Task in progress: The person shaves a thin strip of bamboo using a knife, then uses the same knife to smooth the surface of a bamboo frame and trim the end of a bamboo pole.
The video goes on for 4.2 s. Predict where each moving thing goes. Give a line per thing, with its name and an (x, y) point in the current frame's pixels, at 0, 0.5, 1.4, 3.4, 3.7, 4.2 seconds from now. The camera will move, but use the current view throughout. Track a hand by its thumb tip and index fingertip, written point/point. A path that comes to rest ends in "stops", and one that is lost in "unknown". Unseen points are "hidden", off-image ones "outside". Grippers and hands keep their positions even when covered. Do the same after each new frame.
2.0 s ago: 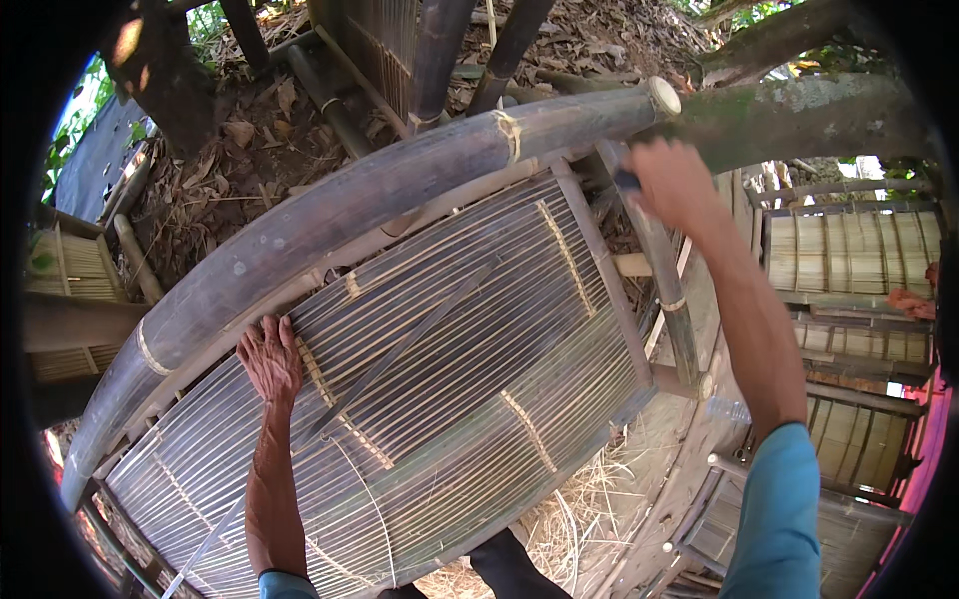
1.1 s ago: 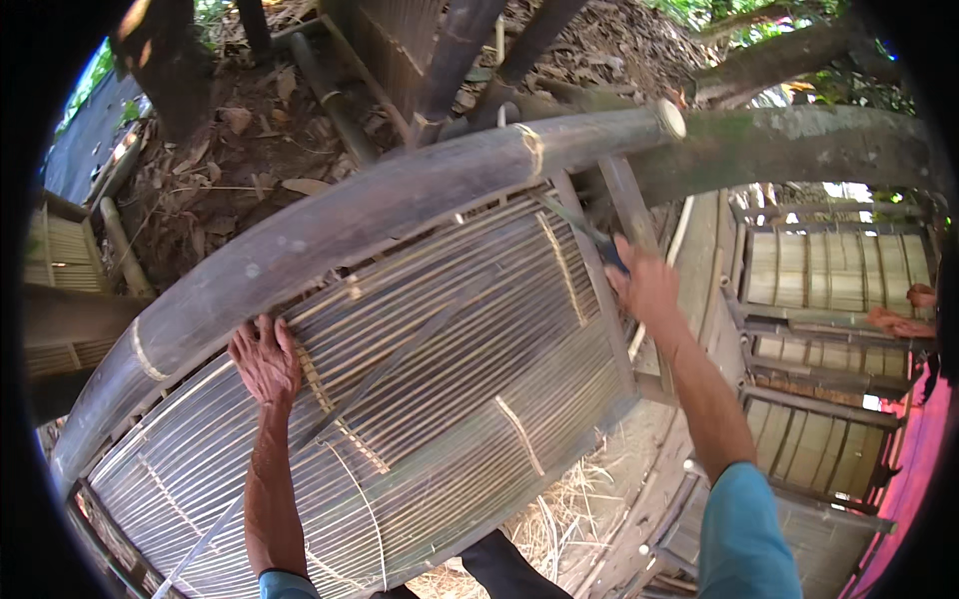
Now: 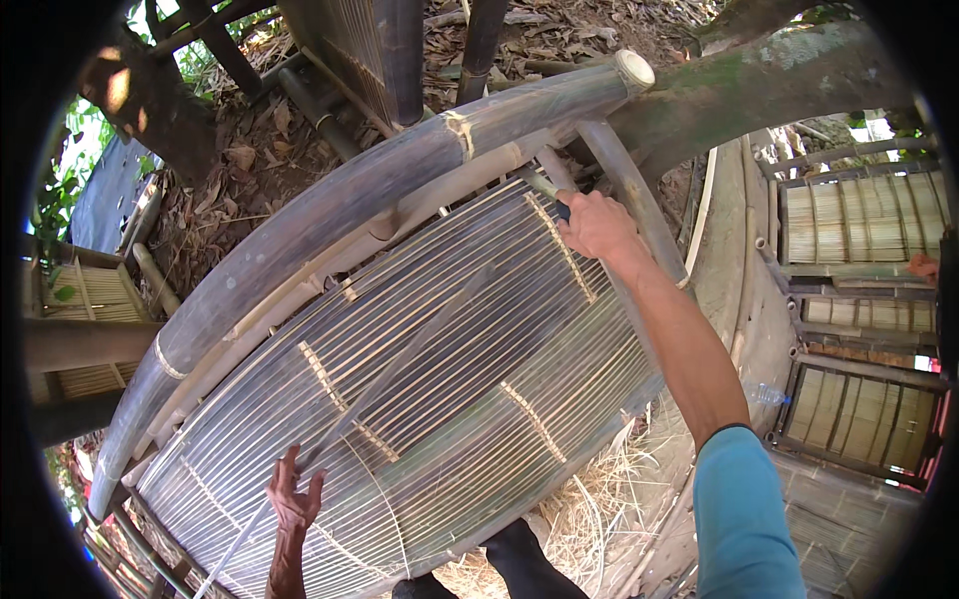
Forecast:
long knife with black handle: (550, 193) (546, 194) (556, 197) (139, 500) (134, 495) (131, 492)
thin dark bamboo strip: (342, 424) (338, 318) (296, 319) (142, 528) (142, 528) (141, 514)
left hand: (316, 468)/(300, 446) (339, 326)/(333, 308) (388, 310)/(385, 281) (209, 584)/(200, 586) stops
right hand: (573, 225)/(569, 203) (574, 223)/(568, 211) (578, 215)/(571, 202) (133, 523)/(133, 510) (130, 521)/(128, 505) (124, 516)/(126, 500)

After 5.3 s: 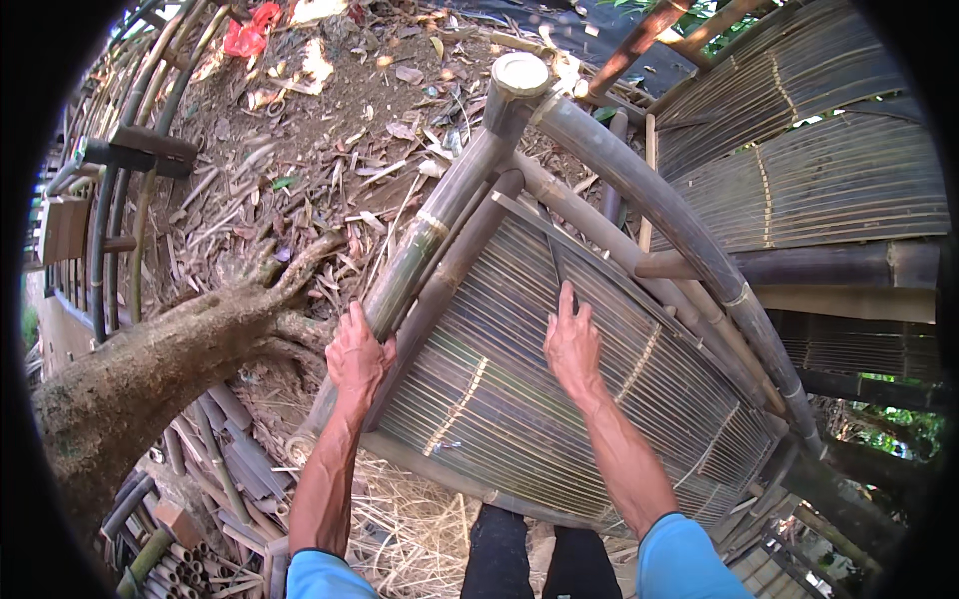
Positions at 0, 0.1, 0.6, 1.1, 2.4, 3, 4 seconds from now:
long knife with black handle: (557, 267) (568, 259) (540, 247) (534, 335) (537, 334) (537, 334) (586, 241)
thin dark bamboo strip: (641, 299) (639, 291) (639, 291) (639, 291) (631, 281) (648, 313) (648, 313)
right hand: (559, 309)/(578, 271) (571, 300)/(584, 266) (541, 287)/(561, 249) (559, 387)/(562, 355) (594, 239)/(564, 201) (570, 256)/(569, 219) (604, 276)/(604, 254)

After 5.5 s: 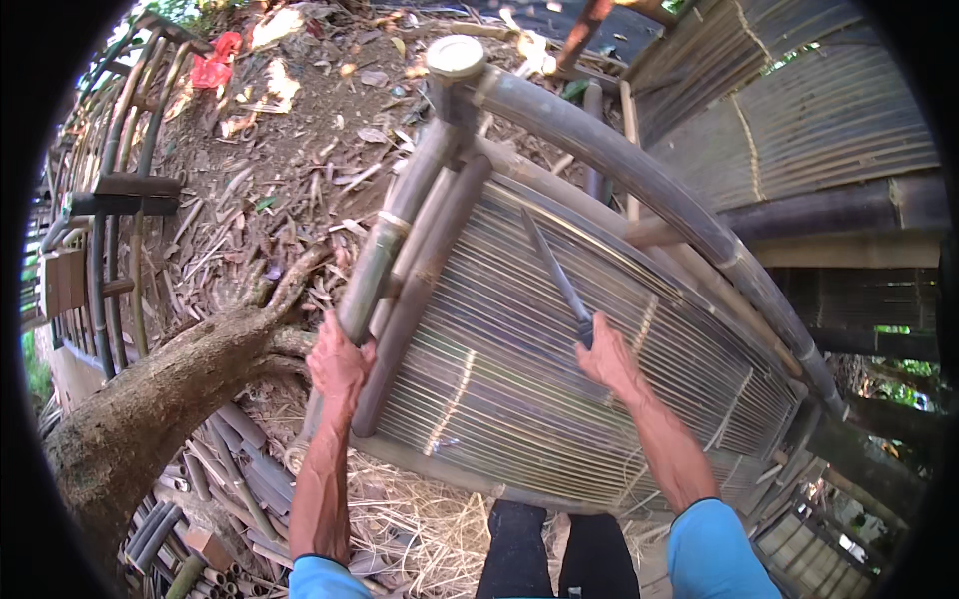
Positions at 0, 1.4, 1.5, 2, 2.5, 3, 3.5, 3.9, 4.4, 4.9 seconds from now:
long knife with black handle: (562, 280) (739, 430) (736, 433) (740, 400) (692, 482) (582, 568) (508, 595) (538, 598) (626, 562) (656, 520)
left hand: (364, 338)/(330, 315) (678, 349)/(680, 311) (697, 352)/(705, 314) (694, 320)/(684, 286) (627, 415)/(630, 392) (592, 474)/(588, 462) (620, 532)/(621, 521) (647, 572)/(645, 561) (656, 542)/(651, 536) (663, 523)/(662, 516)
right hand: (579, 347)/(596, 330) (710, 447)/(712, 452) (709, 451)/(708, 458) (719, 418)/(720, 424) (667, 515)/(672, 517) (559, 577)/(553, 583) outside outside (610, 570)/(606, 574) (642, 523)/(641, 531)

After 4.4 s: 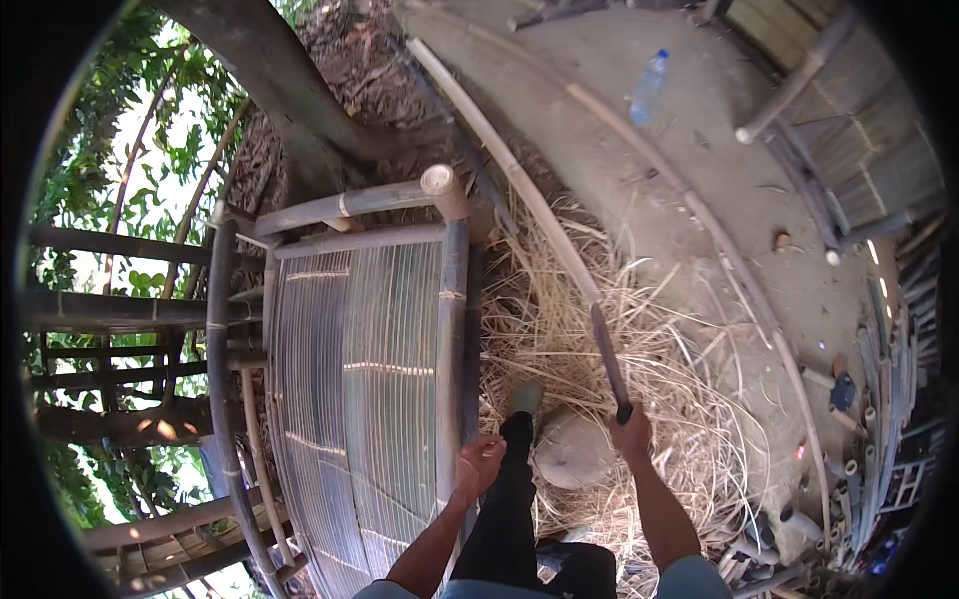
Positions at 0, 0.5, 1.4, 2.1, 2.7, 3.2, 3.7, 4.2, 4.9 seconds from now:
long knife with black handle: (610, 364) (572, 256) (518, 201) (546, 249) (577, 266) (561, 336) (562, 367) (602, 383) (613, 380)
wide split bamboo pole: (517, 172) (517, 172) (517, 172) (505, 160) (511, 162) (479, 167) (491, 205) (512, 234) (518, 236)
narrow dark bamboo slat: (468, 150) (468, 150) (468, 150) (468, 150) (468, 150) (468, 150) (456, 162) (471, 169) (441, 146)
left hand: (499, 443)/(498, 441) (488, 406)/(485, 403) (484, 410)/(487, 409) (485, 412)/(487, 412) (480, 419)/(483, 413) (516, 313)/(503, 312) (520, 289)/(525, 300) (549, 308)/(537, 303) (511, 256)/(503, 233)
right hand: (613, 414)/(630, 406) (578, 292)/(593, 282) (514, 235)/(528, 232) (554, 281)/(568, 275) (592, 302)/(602, 287) (573, 385)/(588, 370) (560, 420)/(579, 405) (579, 435)/(601, 435) (586, 432)/(606, 430)

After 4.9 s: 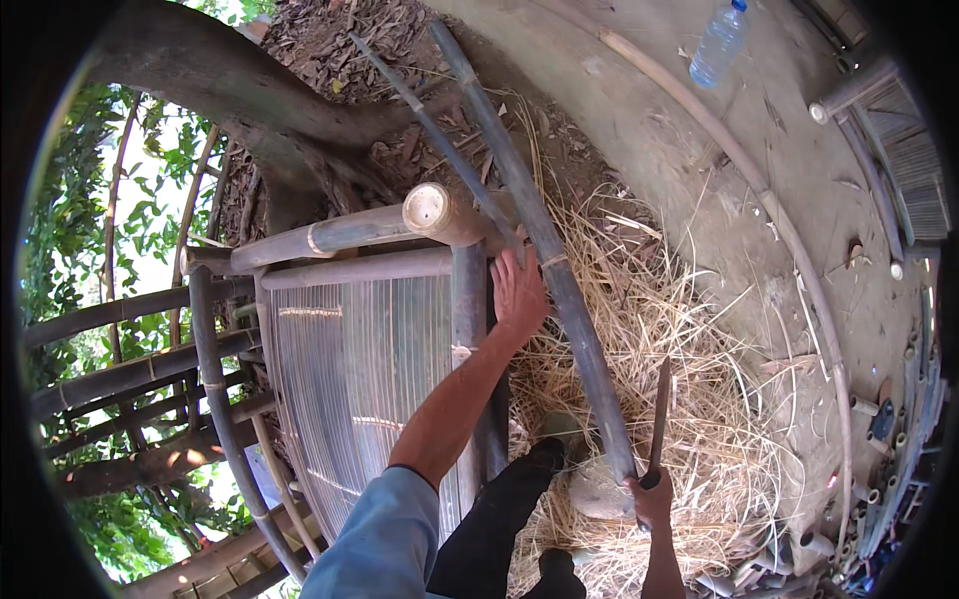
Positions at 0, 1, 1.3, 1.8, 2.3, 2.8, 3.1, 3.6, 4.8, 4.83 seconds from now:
long knife with black handle: (659, 422) (662, 551) outside hidden outside outside outside outside outside outside
wide split bamboo pole: (553, 261) (589, 178) hidden hidden outside outside outside outside hidden hidden
narrow dark bamboo slat: (437, 135) (225, 287) (225, 287) hidden hidden hidden hidden hidden hidden hidden
left hand: (544, 282)/(532, 249) (652, 544)/(625, 515) outside outside unknown
right hand: (624, 482)/(646, 479) (654, 530)/(656, 527) outside outside outside outside outside outside outside outside

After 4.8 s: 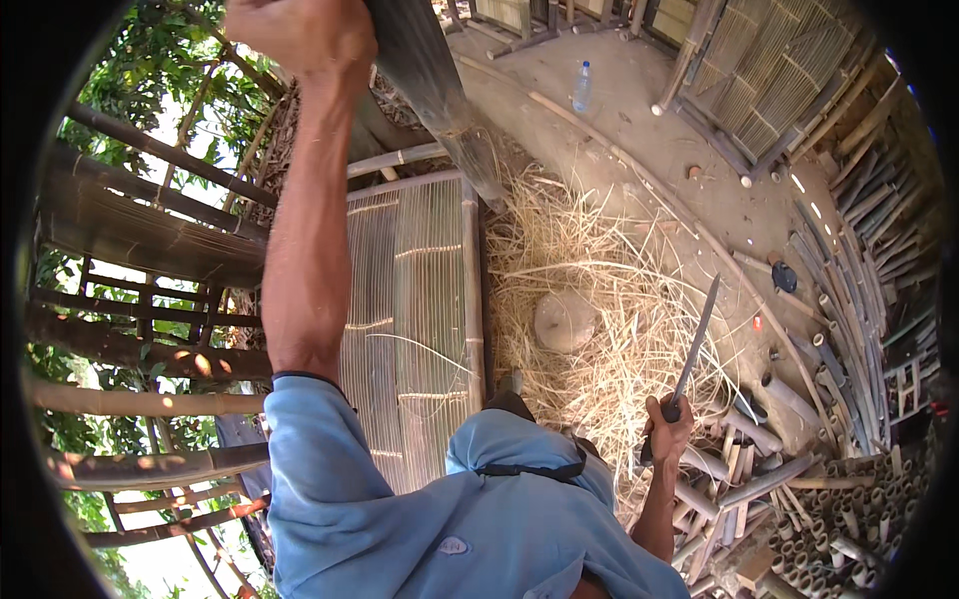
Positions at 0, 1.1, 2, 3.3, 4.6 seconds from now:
long knife with black handle: (691, 359) (656, 440) (801, 334) (838, 483) (722, 344)
wide split bamboo pole: (445, 112) (511, 350) (726, 469) (805, 443) (777, 368)
right hand: (649, 400)/(660, 404) (641, 453)/(656, 433) (748, 459)/(787, 400) (753, 555)/(813, 509) (707, 398)/(711, 380)

